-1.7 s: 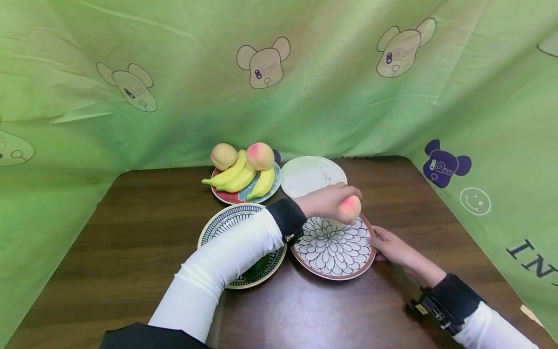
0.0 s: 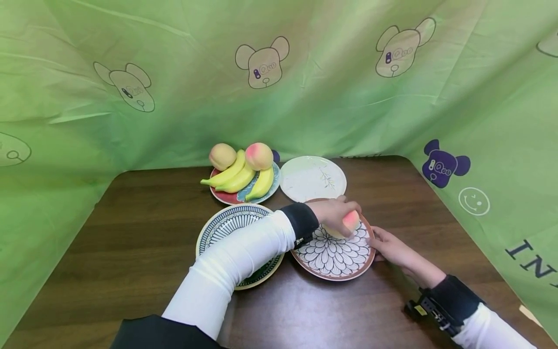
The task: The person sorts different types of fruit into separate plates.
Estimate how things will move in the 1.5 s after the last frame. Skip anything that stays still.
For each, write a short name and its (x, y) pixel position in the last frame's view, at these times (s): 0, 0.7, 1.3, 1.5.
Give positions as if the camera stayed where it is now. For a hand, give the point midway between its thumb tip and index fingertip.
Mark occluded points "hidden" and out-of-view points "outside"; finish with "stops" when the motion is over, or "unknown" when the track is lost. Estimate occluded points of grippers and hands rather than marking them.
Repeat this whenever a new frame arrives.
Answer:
left hand: (360, 227) (361, 214) (291, 128) (254, 121)

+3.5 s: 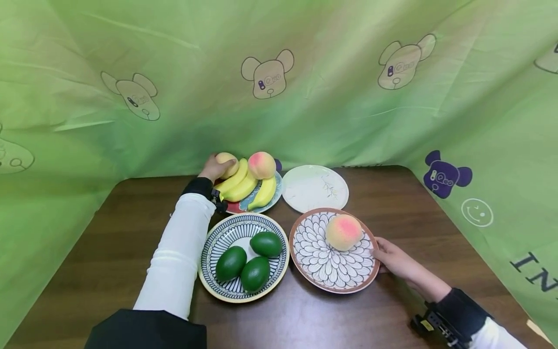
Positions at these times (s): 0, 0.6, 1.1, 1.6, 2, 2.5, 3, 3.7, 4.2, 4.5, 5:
yellow and pink peach: (226, 165) (219, 163) (220, 160) (229, 158) (244, 160) (279, 180) (308, 210) (312, 235) stops
left hand: (222, 156) (214, 151) (218, 152) (229, 152) (247, 157) (285, 179) (316, 214) (321, 240) (320, 241) (320, 243) (319, 228)

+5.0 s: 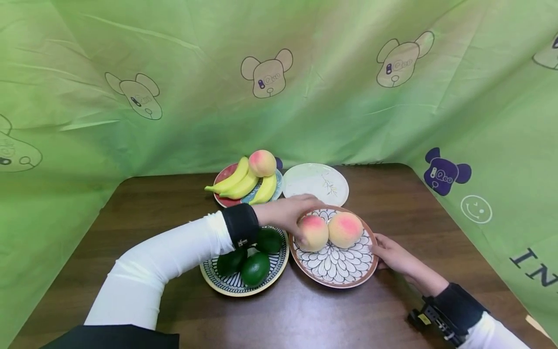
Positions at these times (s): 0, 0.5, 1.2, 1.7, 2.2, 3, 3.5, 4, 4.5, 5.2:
left hand: (318, 224) (281, 147) (262, 147) (262, 149) (264, 152) (264, 155) (264, 156) (264, 156) (260, 148) (265, 149)

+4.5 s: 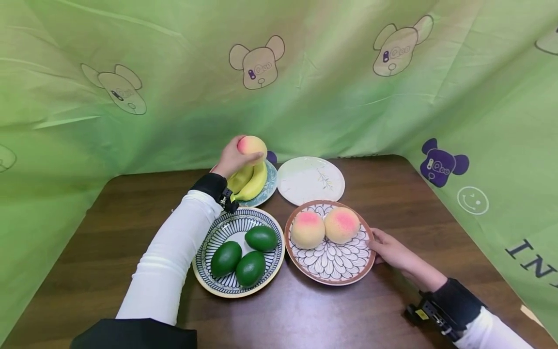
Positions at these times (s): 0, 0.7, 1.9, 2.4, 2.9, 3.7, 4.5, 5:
yellow and pink peach: (253, 150) (257, 151) (279, 160) (296, 168) (307, 181) (327, 206) (340, 247) (340, 264)
left hand: (252, 143) (257, 144) (282, 153) (300, 161) (313, 174) (335, 205) (350, 256) (349, 274)

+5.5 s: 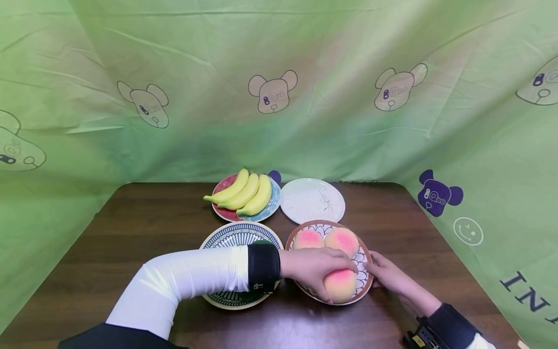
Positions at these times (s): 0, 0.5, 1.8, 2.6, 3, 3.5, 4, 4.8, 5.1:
yellow banana: (260, 197) (260, 197) (260, 197) (260, 197) (260, 197) (268, 195) (270, 195) (303, 181) (314, 185)
left hand: (347, 293) (345, 290) (346, 285) (269, 186) (259, 199) (264, 206) (263, 205) (291, 196) (304, 201)
right hand: (368, 262) (368, 262) (367, 251) (357, 212) (351, 210) (346, 210) stops

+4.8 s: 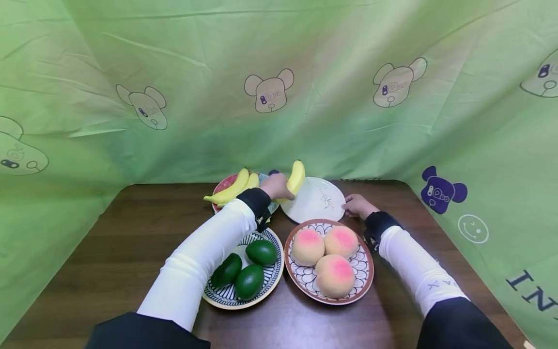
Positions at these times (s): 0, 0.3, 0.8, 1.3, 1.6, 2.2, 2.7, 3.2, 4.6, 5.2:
yellow banana: (296, 181) (308, 185) (320, 198) (327, 203) stops
left hand: (289, 196) (302, 200) (313, 212) (321, 215) (322, 215) (320, 214) (321, 213) (326, 208) (237, 191) (240, 200)

